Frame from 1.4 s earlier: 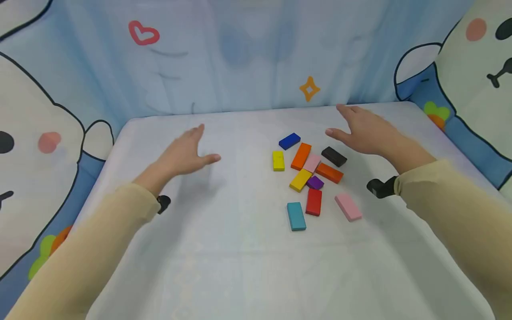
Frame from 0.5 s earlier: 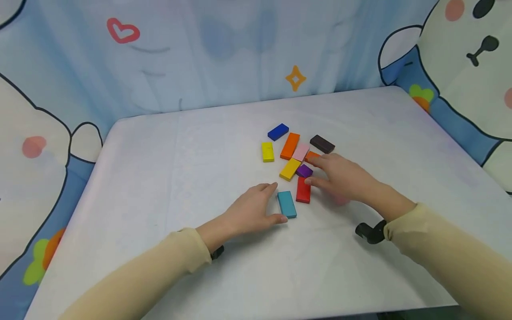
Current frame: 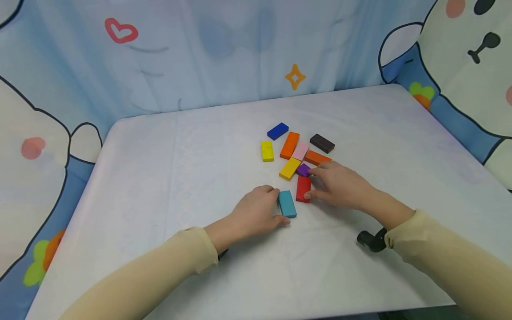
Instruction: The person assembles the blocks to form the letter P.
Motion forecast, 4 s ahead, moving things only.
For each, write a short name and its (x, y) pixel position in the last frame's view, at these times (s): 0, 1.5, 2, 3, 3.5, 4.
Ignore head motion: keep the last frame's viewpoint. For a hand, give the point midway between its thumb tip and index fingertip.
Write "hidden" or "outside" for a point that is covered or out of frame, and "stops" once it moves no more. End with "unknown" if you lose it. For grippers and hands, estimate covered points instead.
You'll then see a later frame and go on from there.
teal block: (287, 204) (288, 214) (288, 214) (288, 215) (280, 218) (257, 219)
red block: (303, 189) (294, 189) (292, 188) (291, 189) (282, 191) (258, 194)
left hand: (297, 206) (298, 212) (298, 213) (298, 213) (290, 215) (267, 217)
right hand: (321, 186) (313, 189) (311, 189) (310, 192) (301, 194) (278, 194)

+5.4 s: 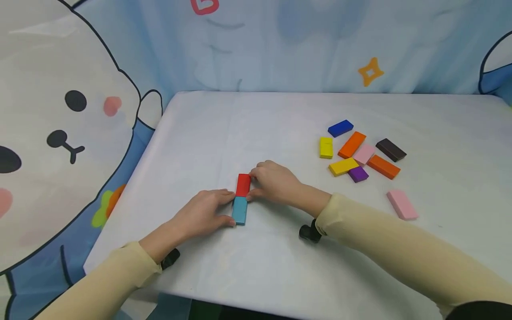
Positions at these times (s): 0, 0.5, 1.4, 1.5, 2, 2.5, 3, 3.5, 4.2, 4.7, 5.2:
teal block: (239, 211) (224, 212) (219, 212) stops
red block: (243, 185) (228, 186) (223, 187) stops
left hand: (251, 207) (236, 209) (230, 208) unknown
right hand: (264, 188) (249, 190) (245, 189) (245, 189) (244, 189) (244, 188) (253, 186) (276, 187) (360, 169) (360, 176) (365, 157)

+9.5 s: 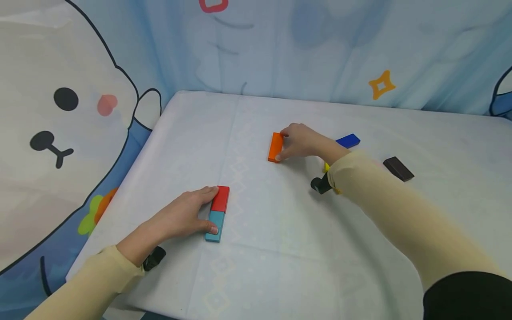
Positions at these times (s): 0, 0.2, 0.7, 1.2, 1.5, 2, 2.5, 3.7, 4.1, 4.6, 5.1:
long orange block: (276, 148) (269, 150) (253, 157) (243, 164) (237, 166) (232, 169) (229, 170) stops
right hand: (293, 147) (286, 149) (271, 156) (260, 162) (255, 164) (250, 167) (248, 169) stops

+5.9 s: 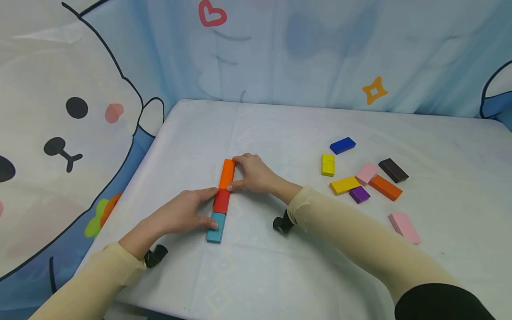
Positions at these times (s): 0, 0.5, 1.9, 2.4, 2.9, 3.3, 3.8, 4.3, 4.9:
left hand: (233, 205) (236, 187) (240, 186) unknown
right hand: (245, 173) (245, 173) (257, 169) (297, 159) (334, 155) (340, 159) (342, 163) (344, 162) (336, 162)

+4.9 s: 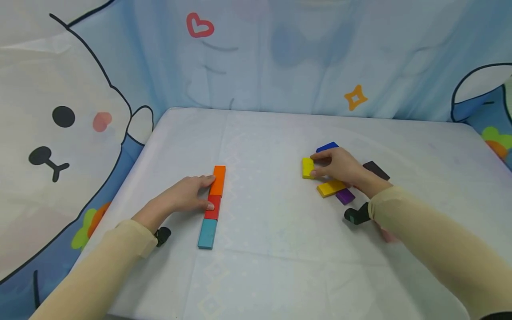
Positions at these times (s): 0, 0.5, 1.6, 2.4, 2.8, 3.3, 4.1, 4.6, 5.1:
short bright yellow block: (308, 168) (288, 166) (254, 160) (241, 158) (231, 157) (223, 157) stops
right hand: (322, 165) (304, 163) (270, 157) (259, 153) (248, 152) (241, 153) stops

